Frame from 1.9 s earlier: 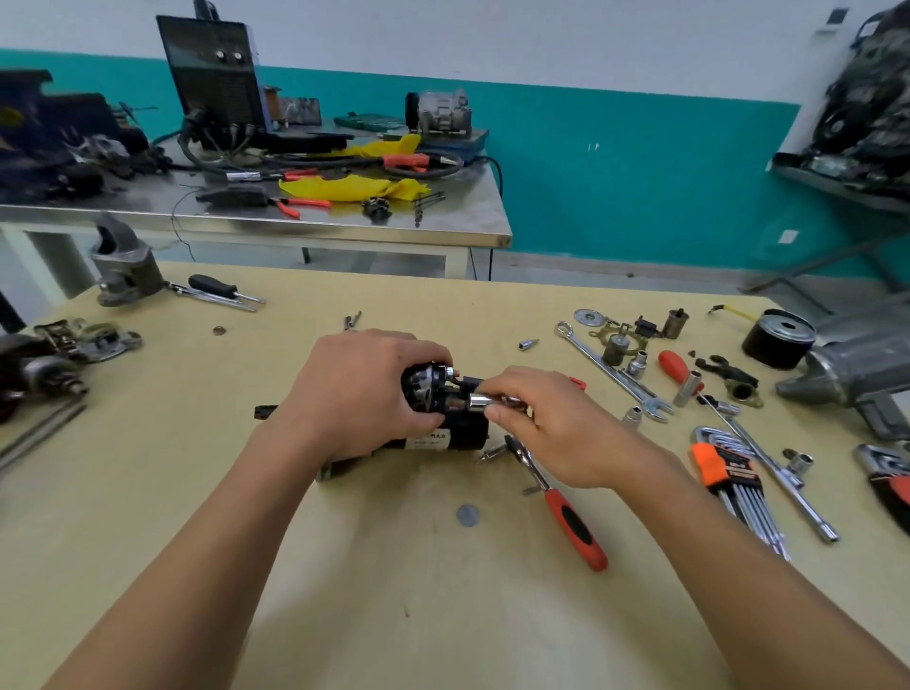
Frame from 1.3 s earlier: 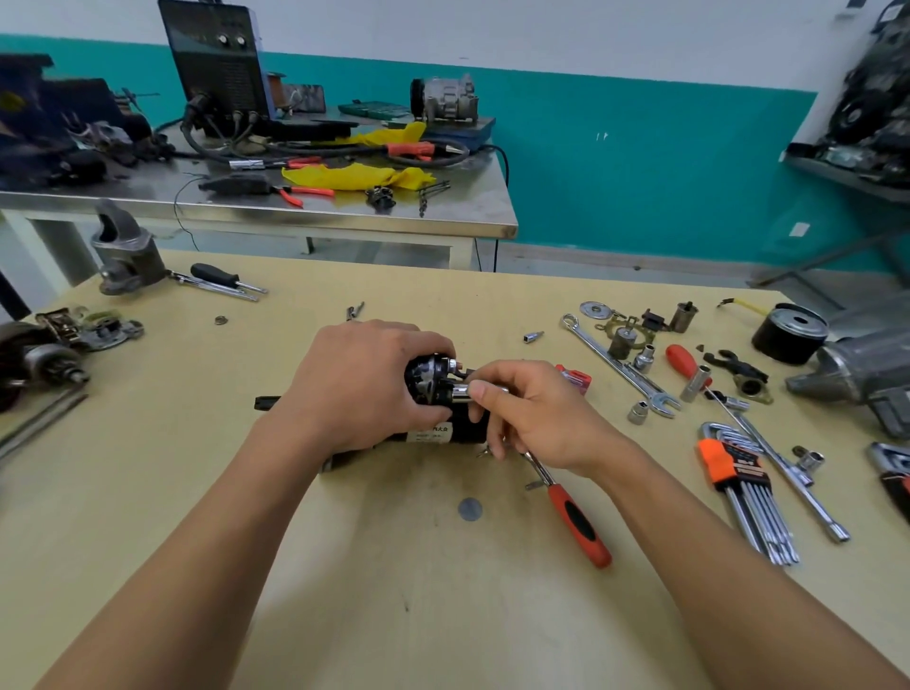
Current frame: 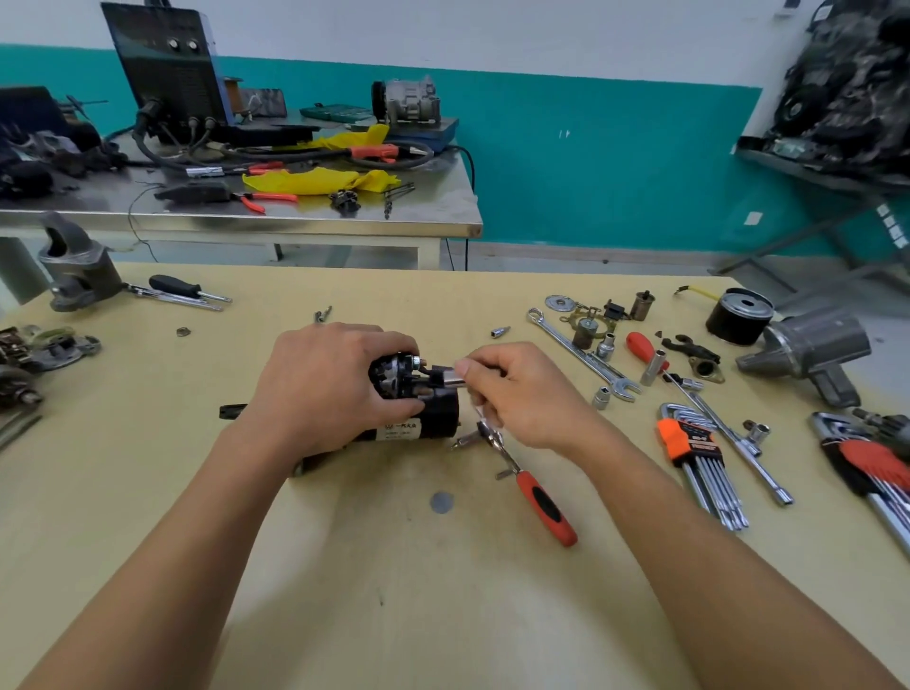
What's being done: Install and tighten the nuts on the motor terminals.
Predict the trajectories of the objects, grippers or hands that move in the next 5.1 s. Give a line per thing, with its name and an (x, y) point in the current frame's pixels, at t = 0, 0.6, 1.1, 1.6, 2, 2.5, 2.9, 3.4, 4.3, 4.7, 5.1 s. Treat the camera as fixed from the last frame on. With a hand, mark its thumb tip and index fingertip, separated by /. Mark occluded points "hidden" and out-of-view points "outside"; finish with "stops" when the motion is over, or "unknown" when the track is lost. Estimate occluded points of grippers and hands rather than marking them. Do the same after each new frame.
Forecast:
ratchet wrench with red and black handle: (529, 485) (529, 485) (521, 440) (606, 464) (671, 431) (686, 428) (672, 402) (633, 388) (507, 393) (471, 422) (477, 409)
long chrome socket: (458, 377) (559, 408) (566, 416) stops
short chrome socket: (600, 398) (600, 398) (600, 398) (600, 398) (600, 398) (611, 387) (620, 378) (585, 355) (456, 306) (427, 362) (424, 361)
small bit socket: hidden (483, 421) (502, 411) (547, 360) hidden hidden hidden (517, 403) stops
left hand: (425, 394)/(417, 350) (427, 394)/(419, 352) (388, 314)/(392, 287) (561, 358)/(557, 361) (508, 391)/(514, 391) (619, 400)/(600, 376) (616, 388)/(606, 377) (599, 375)/(588, 368) (481, 262)/(469, 286) (429, 407)/(428, 352) (431, 393)/(421, 356)
right hand: (460, 361)/(461, 392) (567, 405)/(564, 395) (519, 437)/(523, 446) (560, 377)/(556, 350) (652, 366)/(659, 337) (656, 383)/(659, 346) (639, 384)/(633, 351) (594, 377)/(603, 326) (475, 295)/(462, 270) (443, 341)/(432, 356) (437, 338)/(454, 385)

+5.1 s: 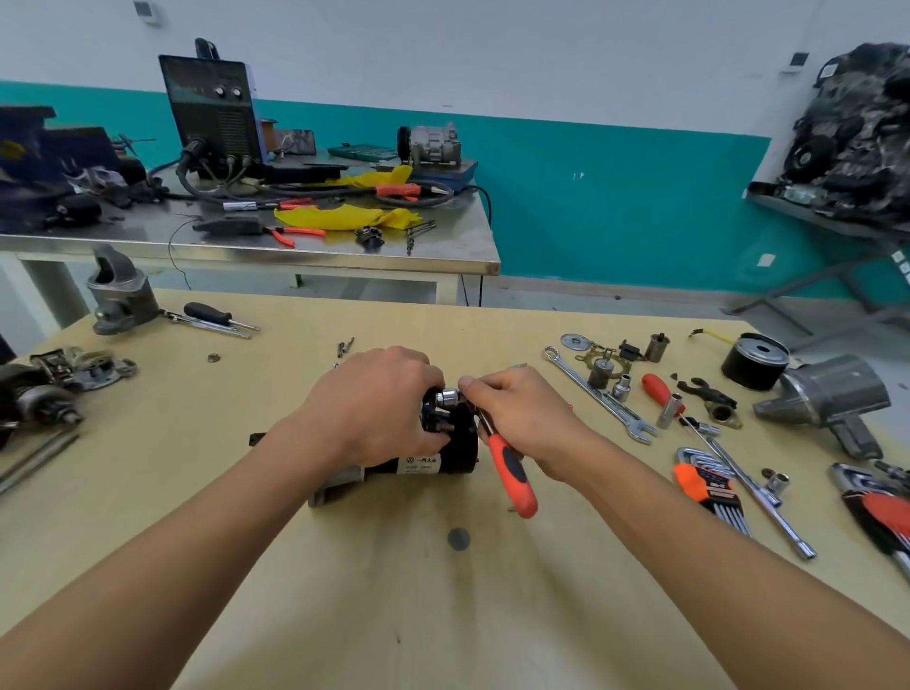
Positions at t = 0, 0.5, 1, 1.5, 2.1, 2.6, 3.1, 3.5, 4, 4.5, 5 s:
ratchet wrench with red and black handle: (499, 448) (489, 425) (498, 385) (478, 333) (510, 439) (492, 448) (472, 351) (498, 420) (481, 355) (499, 448) (492, 387)
short chrome socket: (448, 398) (452, 399) (445, 401) (450, 414) (456, 429) (443, 420) stops
left hand: (453, 430)/(443, 392) (454, 425)/(441, 411) (452, 426)/(443, 399) (449, 420)/(432, 393) (452, 433)/(435, 396) (459, 419)/(432, 395) (460, 417)/(433, 392) (462, 415)/(435, 393) (459, 419)/(435, 387) (461, 419)/(434, 395) (457, 416)/(430, 395)
right hand: (460, 376)/(475, 422) (477, 399)/(448, 389) (460, 376)/(455, 399) (455, 353)/(464, 372) (482, 389)/(480, 433) (455, 392)/(472, 429) (457, 379)/(464, 400) (452, 424)/(456, 422) (453, 376)/(470, 428) (463, 422)/(460, 410) (460, 377)/(477, 423)

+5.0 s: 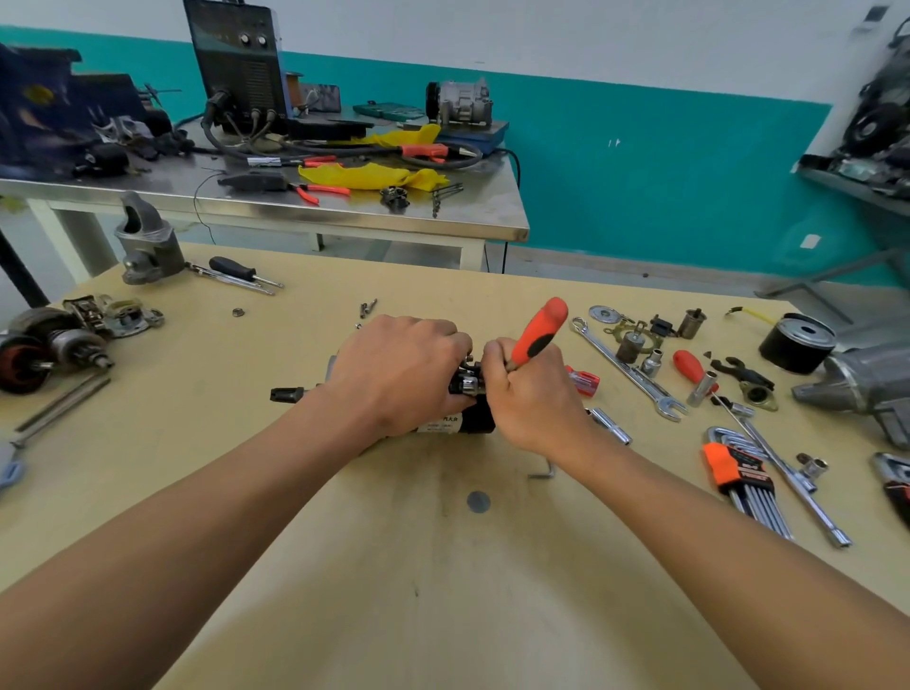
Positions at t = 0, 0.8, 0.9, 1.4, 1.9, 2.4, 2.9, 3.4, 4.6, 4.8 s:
black and silver starter motor: (408, 405) (409, 405) (408, 405) (408, 395) (440, 394) (440, 385) (440, 385) (440, 385) (446, 397) (445, 394)
ratchet wrench with red and black handle: (520, 353) (533, 345) (588, 374) (619, 493) (649, 495) (599, 390) (598, 361) (595, 373) (562, 326) (574, 321)
short chrome socket: (471, 384) (487, 384) (526, 391) (565, 423) (597, 450) (512, 441) (542, 431) (572, 421) (514, 393) (516, 383)
left hand: (483, 380)/(456, 358) (483, 396)/(472, 339) (453, 412)/(454, 313) (377, 439)/(374, 351) (412, 435)/(410, 351) (563, 458)/(546, 423) (550, 414)/(552, 425) (600, 430)/(604, 423) (521, 403)/(479, 357) (525, 394)/(474, 351)
right hand: (488, 341)/(503, 389) (491, 331)/(518, 386) (538, 348)/(559, 396) (562, 466)/(569, 454) (600, 457)/(597, 442) (525, 401)/(533, 441) (565, 402)/(554, 426) (576, 332)/(561, 376) (538, 275)/(545, 318) (555, 265)/(536, 328)

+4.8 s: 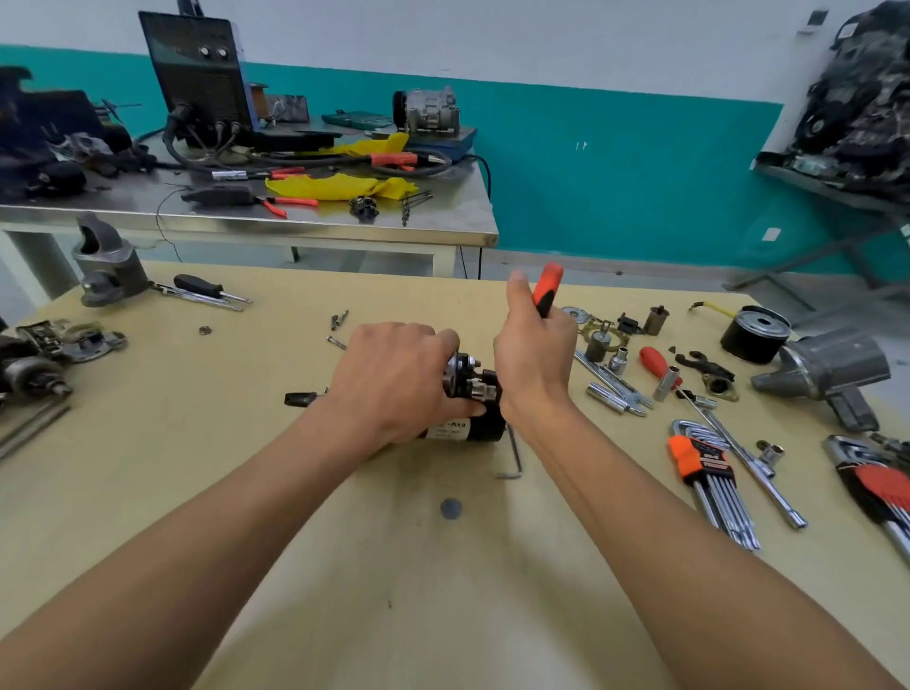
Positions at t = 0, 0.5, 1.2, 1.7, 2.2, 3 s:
ratchet wrench with red and black handle: (533, 327) (501, 336) (531, 355) (560, 307) (507, 300) (520, 351)
short chrome socket: (481, 390) (480, 400) (477, 395) (506, 370) (483, 372) (476, 371)
left hand: (492, 399)/(441, 360) (488, 405)/(444, 361) (488, 398)/(440, 366) (495, 405)/(471, 342) (492, 402)/(469, 357) (492, 399)/(468, 356)
right hand: (513, 273)/(496, 336) (472, 303)/(474, 319) (506, 304)/(506, 368) (540, 266)/(547, 298) (478, 265)/(487, 283) (499, 288)/(507, 355)

